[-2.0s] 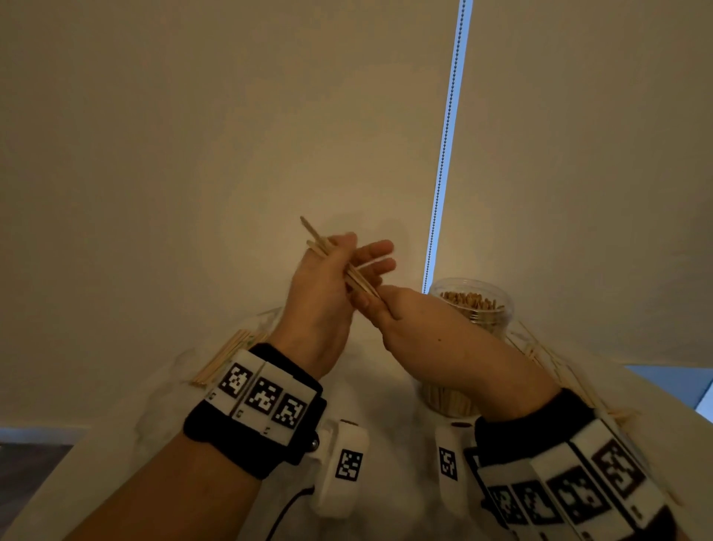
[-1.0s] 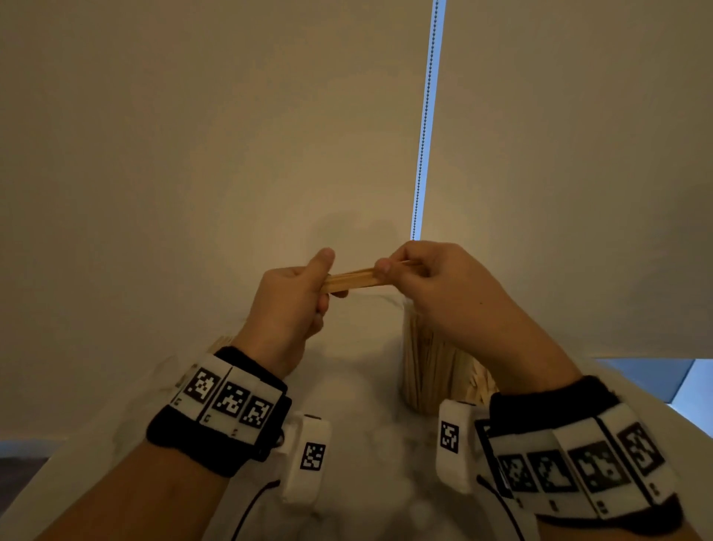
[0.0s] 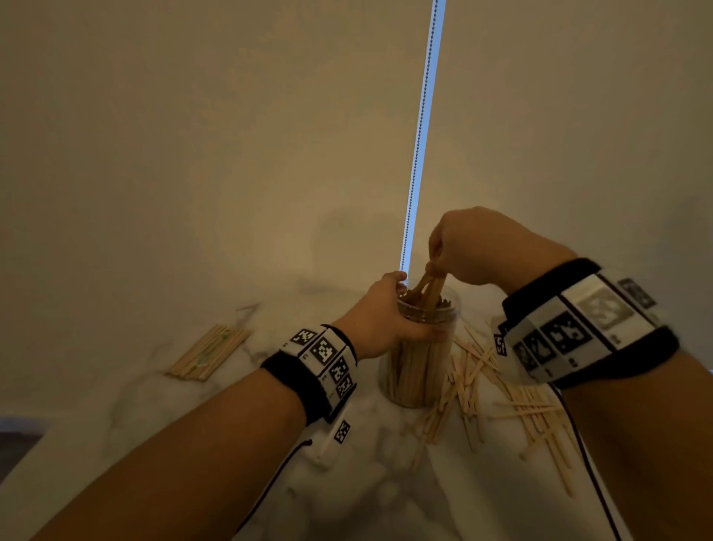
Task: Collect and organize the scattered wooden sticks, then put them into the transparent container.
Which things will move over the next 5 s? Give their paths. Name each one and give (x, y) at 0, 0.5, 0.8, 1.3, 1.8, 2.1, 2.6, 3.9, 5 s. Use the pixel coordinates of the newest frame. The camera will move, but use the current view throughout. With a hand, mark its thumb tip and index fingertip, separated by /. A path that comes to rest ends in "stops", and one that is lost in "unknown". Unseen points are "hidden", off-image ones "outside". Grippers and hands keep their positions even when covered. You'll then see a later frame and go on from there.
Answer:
bunch of wooden sticks: (429, 290) (419, 304) (420, 314) hidden hidden hidden hidden hidden hidden
bunch of wooden sticks: (474, 390) (474, 390) (474, 390) (474, 390) (474, 390) (541, 387) (524, 494) outside (278, 532)
left hand: (438, 334)/(403, 275) (437, 339)/(411, 285) (434, 337)/(405, 277) (434, 381)/(407, 403) (516, 381)/(489, 374) (526, 420)/(501, 402) (462, 480)/(450, 473) (346, 517)/(320, 496) (305, 435)/(298, 464)
right hand: (423, 262)/(437, 256) (413, 272)/(411, 278) (419, 270)/(432, 283) (507, 296)/(520, 315) (513, 343)/(533, 342) (475, 365)/(492, 361) (478, 417)/(498, 424) (381, 511)/(430, 507) (437, 524)/(453, 540)

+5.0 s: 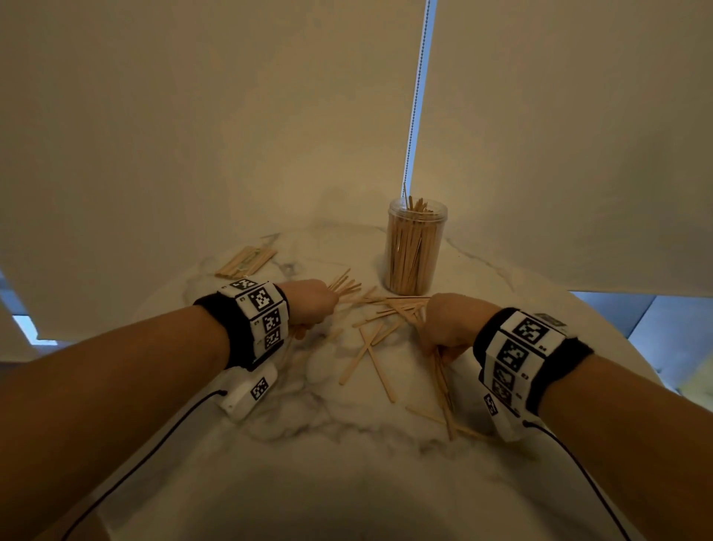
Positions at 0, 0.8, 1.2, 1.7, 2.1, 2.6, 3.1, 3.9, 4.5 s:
bunch of wooden sticks: (332, 299) (360, 210) (350, 182) (371, 169) (386, 170) (388, 172) (392, 179) (281, 164) (343, 182)
left hand: (332, 299)/(328, 317) (352, 210)/(366, 220) (345, 185)/(364, 200) (369, 184)/(386, 204) (387, 187)/(399, 212) (394, 190)/(407, 213) (399, 194)/(412, 217) (268, 144)/(285, 155) (364, 183)/(362, 212)
right hand: (424, 347)/(434, 351) (359, 218)/(367, 223) (350, 189)/(357, 210) (377, 181)/(389, 129) (394, 159)/(422, 81) (391, 150)/(415, 73) (403, 151)/(396, 108) (350, 269)/(348, 289) (356, 241)/(357, 254)

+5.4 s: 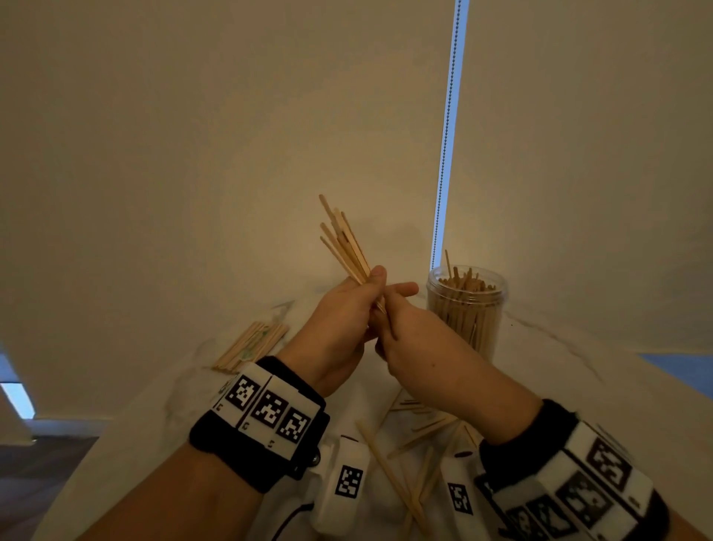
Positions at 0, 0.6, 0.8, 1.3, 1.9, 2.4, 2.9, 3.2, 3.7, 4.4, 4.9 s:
bunch of wooden sticks: (359, 262) (352, 289) (354, 291) (373, 309) (410, 332) (397, 307) (417, 299) (527, 252) (470, 280) (471, 287) (468, 289)
left hand: (380, 267)/(394, 279) (314, 216)/(321, 242) (293, 214)/(326, 231) (356, 237)/(373, 252) (429, 300)/(407, 345) (395, 263)/(400, 303) (398, 259)/(420, 293) (414, 274)/(402, 287) (479, 321)/(462, 282) (481, 323)/(439, 273) (484, 324)/(434, 271)
right hand: (370, 319)/(370, 295) (362, 311)/(388, 334) (373, 318)/(404, 331) (386, 321)/(410, 336) (402, 335)/(417, 330) (394, 298)/(427, 307) (436, 258)/(460, 301) (565, 221)/(571, 261) (450, 258)/(475, 250) (462, 263)/(465, 272) (472, 272)/(461, 277)

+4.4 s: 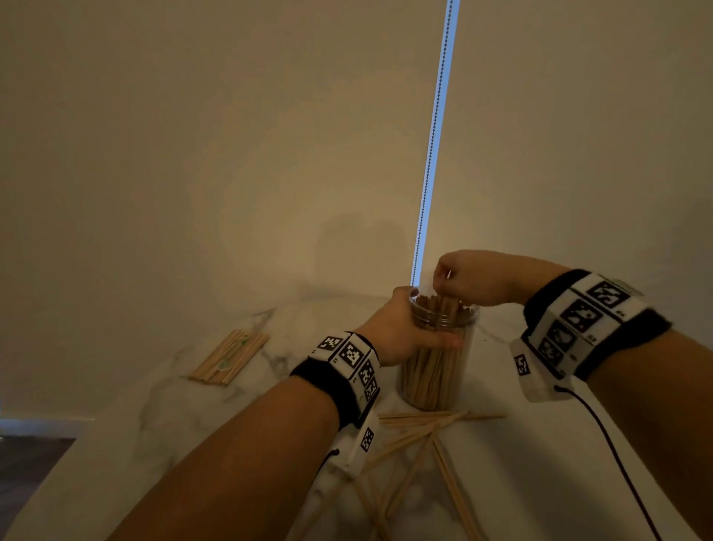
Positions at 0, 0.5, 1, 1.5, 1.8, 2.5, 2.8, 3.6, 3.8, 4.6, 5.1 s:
bunch of wooden sticks: (414, 446) (414, 446) (414, 446) (414, 446) (388, 458) (394, 472) (394, 468) (405, 462) (406, 452) (390, 407) (372, 428)
left hand: (453, 344)/(417, 292) (456, 345)/(412, 290) (446, 344)/(443, 311) (382, 503)/(309, 463) (337, 515)/(319, 475) (342, 507)/(319, 513) (332, 460)/(317, 474) (389, 525)/(380, 510) (381, 520)/(356, 506) (396, 387)/(424, 413) (370, 361)/(391, 411)
right hand: (438, 285)/(441, 293) (447, 295)/(437, 299) (423, 281)/(419, 285) (426, 485)/(471, 493) (471, 528)/outside outside outside outside/(460, 535) outside (395, 410)/(405, 395) (381, 379)/(385, 348)

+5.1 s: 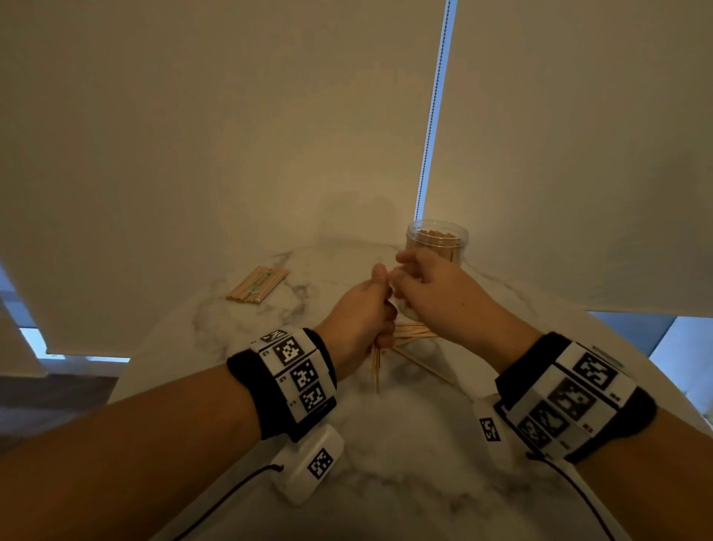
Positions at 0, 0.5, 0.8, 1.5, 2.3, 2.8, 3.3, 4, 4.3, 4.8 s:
bunch of wooden sticks: (380, 323) (345, 269) (337, 296) (351, 326) (345, 318) (335, 311) (373, 299) (341, 283) (328, 267) (365, 224)
left hand: (381, 261)/(397, 296) (366, 248)/(362, 268) (364, 333)/(344, 314) (347, 349)/(333, 343) (355, 334)/(332, 341) (344, 306)/(347, 312) (370, 255)/(398, 285) (343, 242)/(355, 263) (330, 241)/(341, 252) (371, 196)/(384, 218)
right hand: (390, 270)/(392, 255) (391, 343)/(397, 337) (414, 340)/(422, 326) (412, 352)/(413, 350) (421, 349)/(432, 354) (419, 339)/(435, 346) (376, 284)/(377, 290) (378, 304)/(389, 271) (392, 361)/(393, 354) (374, 232)/(371, 228)

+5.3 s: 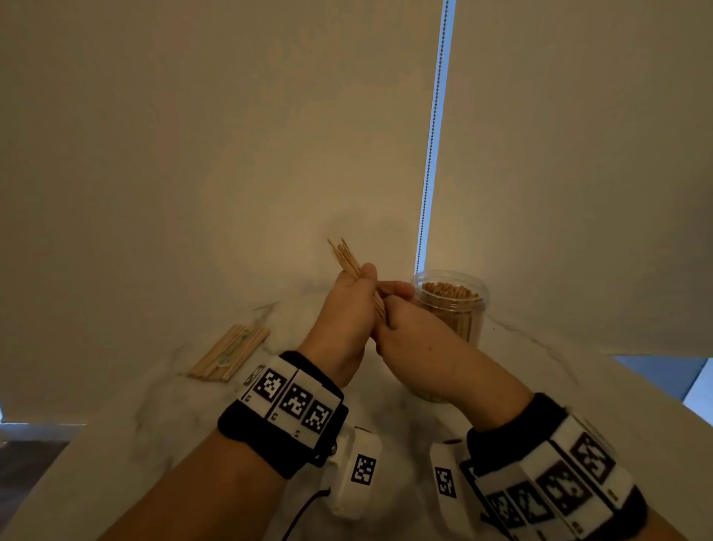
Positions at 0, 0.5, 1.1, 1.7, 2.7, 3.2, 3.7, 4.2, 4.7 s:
bunch of wooden sticks: (360, 279) (347, 299) (364, 293) (389, 290) (398, 283) (470, 279) (447, 273) (439, 292) (440, 294)
left hand: (366, 265)/(380, 273) (323, 236)/(357, 257) (353, 244)/(334, 282) (383, 255)/(379, 300) (372, 240)/(371, 303) (463, 322)/(404, 263) (473, 326)/(428, 271) (468, 328)/(429, 273) (465, 329)/(429, 273)
right hand: (368, 312)/(362, 319) (348, 327)/(365, 344) (357, 313)/(381, 301) (414, 253)/(424, 293) (411, 252)/(421, 284) (484, 249)/(498, 273) (431, 249)/(460, 255) (428, 257)/(434, 260) (423, 256)/(437, 263)

